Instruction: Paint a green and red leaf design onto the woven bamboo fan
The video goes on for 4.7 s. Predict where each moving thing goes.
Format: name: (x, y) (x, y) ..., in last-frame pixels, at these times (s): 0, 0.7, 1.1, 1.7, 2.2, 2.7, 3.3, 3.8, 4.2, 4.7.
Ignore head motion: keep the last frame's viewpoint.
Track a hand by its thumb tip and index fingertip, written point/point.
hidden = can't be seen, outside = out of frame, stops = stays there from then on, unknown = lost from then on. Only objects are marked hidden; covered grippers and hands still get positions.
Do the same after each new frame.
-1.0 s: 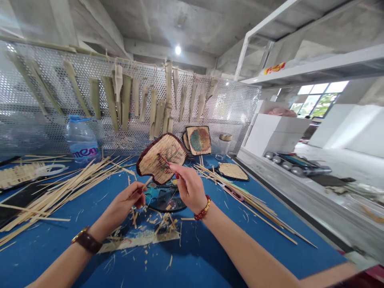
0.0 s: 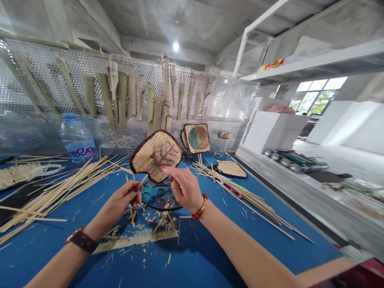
woven bamboo fan with leaf design: (157, 155) (130, 148) (136, 151) (137, 152) (146, 157) (159, 160) (158, 159) (157, 158) (143, 154) (134, 153)
thin red paintbrush: (161, 166) (165, 184) (167, 182) (166, 183) (161, 171) (166, 166) (167, 169) (165, 171) (165, 170) (166, 186)
left hand: (141, 188)/(144, 189) (123, 181)/(125, 181) (125, 179)/(128, 182) (127, 180)/(130, 182) (135, 184)/(136, 184) (144, 189)/(146, 189) (143, 188)/(144, 189) (143, 187)/(143, 188) (133, 182)/(134, 183) (126, 181)/(128, 181)
right hand: (173, 180)/(162, 173) (169, 186)/(166, 189) (170, 183)/(171, 189) (170, 184)/(170, 192) (173, 186)/(164, 183) (176, 180)/(167, 172) (176, 180)/(167, 175) (174, 181)/(166, 178) (174, 181)/(166, 178) (169, 191)/(167, 194)

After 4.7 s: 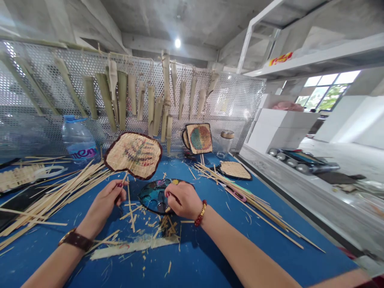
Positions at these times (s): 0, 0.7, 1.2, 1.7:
woven bamboo fan with leaf design: (134, 155) (135, 155) (148, 156) (150, 157)
thin red paintbrush: (166, 191) (161, 201) (169, 208) (169, 208)
left hand: (125, 185)/(128, 185) (127, 185)/(129, 186) (134, 188)/(138, 189) (141, 191)/(145, 195)
right hand: (169, 195)/(167, 198) (161, 199)/(167, 203) (166, 184)/(167, 185) (166, 181)/(168, 190)

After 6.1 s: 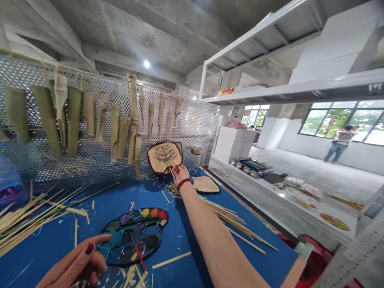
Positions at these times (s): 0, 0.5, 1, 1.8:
woven bamboo fan with leaf design: (165, 157) (175, 149) (171, 156) (171, 156)
right hand: (178, 164)/(181, 165) (184, 163)/(186, 162) (184, 165)/(183, 166) (170, 210)/(167, 209)

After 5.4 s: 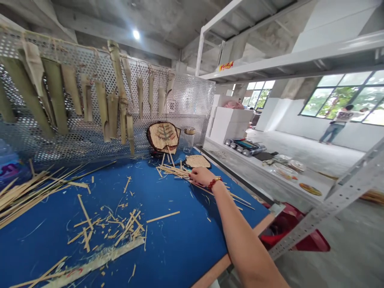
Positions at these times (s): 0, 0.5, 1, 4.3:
pile of small bamboo scraps: (112, 226) (112, 226) (112, 226) (52, 277)
right hand: (190, 176)/(192, 180) (193, 183)/(194, 183) (190, 171)/(192, 175) (81, 216)/(86, 214)

